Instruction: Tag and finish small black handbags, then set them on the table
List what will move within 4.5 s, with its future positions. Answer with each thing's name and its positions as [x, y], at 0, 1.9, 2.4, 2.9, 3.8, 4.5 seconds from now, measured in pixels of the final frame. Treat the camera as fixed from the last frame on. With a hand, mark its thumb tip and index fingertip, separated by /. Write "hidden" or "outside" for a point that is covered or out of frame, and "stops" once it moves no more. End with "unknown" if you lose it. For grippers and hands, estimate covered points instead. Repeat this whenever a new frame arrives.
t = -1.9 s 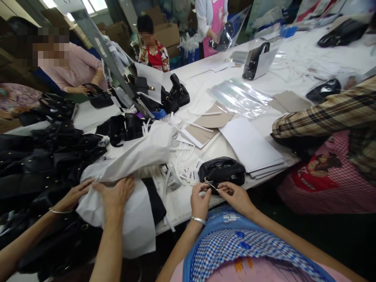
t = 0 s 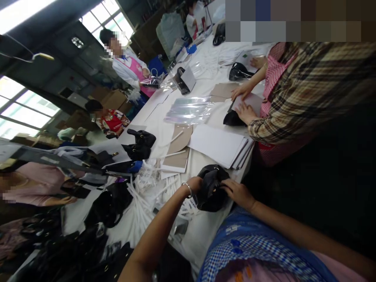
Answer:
small black handbag: [211, 188] [215, 187] [214, 185] [216, 185] [215, 186] [225, 188]
left hand: [205, 189]/[203, 190] [206, 184]/[207, 185] [203, 181]/[205, 175] [210, 188]/[203, 171] [213, 190]/[203, 170] [216, 193]/[205, 172]

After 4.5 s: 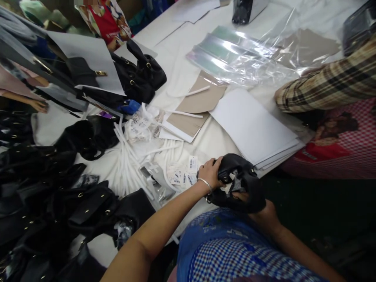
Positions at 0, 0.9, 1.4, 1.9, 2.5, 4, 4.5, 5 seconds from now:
small black handbag: [236, 184] [238, 184] [238, 182] [227, 181] [232, 183] [230, 181] [225, 167] [230, 164]
left hand: [225, 186]/[223, 157] [226, 181]/[222, 172] [224, 182]/[223, 176] [212, 171]/[215, 168] [223, 182]/[218, 172] [216, 172]/[217, 173] [210, 160]/[205, 146] [214, 156]/[212, 145]
right hand: [241, 202]/[234, 193] [236, 192]/[230, 187] [232, 185]/[227, 184] [243, 192]/[238, 181] [237, 192]/[230, 184] [227, 183]/[227, 181] unknown

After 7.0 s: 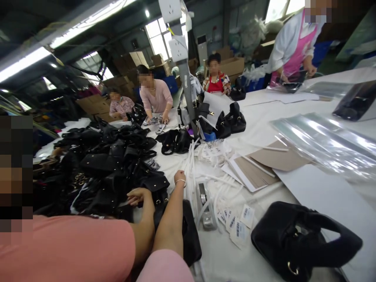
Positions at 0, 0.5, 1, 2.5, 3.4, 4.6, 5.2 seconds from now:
small black handbag: [297, 241] [297, 241] [297, 241] [303, 243] [300, 247] [306, 250] [297, 242]
white foam strip: hidden [192, 152] [232, 156] outside [325, 263] [309, 233] [315, 224]
left hand: [185, 173]/[186, 171] [197, 164]/[195, 162] [225, 171]/[225, 167] [316, 224]/[322, 226] [316, 242]/[312, 242] [328, 245]/[326, 239] [328, 258]/[320, 236]

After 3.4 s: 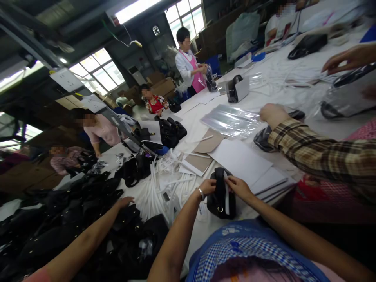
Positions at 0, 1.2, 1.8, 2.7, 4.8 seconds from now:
small black handbag: [222, 195] [222, 195] [219, 193] [222, 188] [196, 124]
white foam strip: [227, 196] [215, 185] [214, 178] hidden hidden
left hand: [222, 187]/[223, 188] [217, 186]/[220, 183] [221, 192]/[219, 183] [205, 182]/[204, 175] unknown
right hand: [225, 180]/[225, 185] [227, 191]/[219, 192] [218, 179]/[217, 180] [215, 170]/[215, 175] [186, 114]/[188, 109]

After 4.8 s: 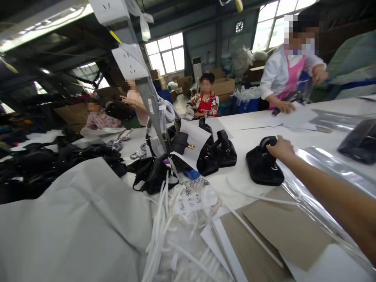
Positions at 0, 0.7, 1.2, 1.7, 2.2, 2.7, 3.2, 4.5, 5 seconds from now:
small black handbag: [225, 150] [233, 152] outside hidden hidden outside outside outside outside
right hand: [264, 144]/[271, 137] [235, 138]/[238, 136] outside unknown

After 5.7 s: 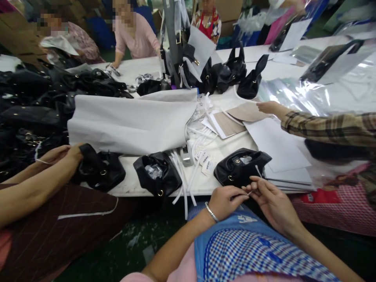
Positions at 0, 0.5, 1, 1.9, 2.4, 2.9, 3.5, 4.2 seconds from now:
small white hang tag: [254, 182] [239, 181] [237, 188] [234, 201] [240, 207] [242, 208] [240, 195] [240, 195]
left hand: [249, 199]/[250, 197] [231, 182]/[230, 178] [229, 182]/[231, 178] [234, 197]/[232, 197] [239, 204]/[237, 203] [242, 205]/[240, 204] [239, 194]/[238, 194] [244, 192]/[240, 192]
right hand: [260, 181]/[252, 178] [244, 185]/[244, 189] [234, 183]/[236, 190] [241, 200]/[241, 198] [244, 201]/[238, 199] [243, 203]/[240, 204] [248, 195]/[245, 195] [245, 195]/[241, 193]

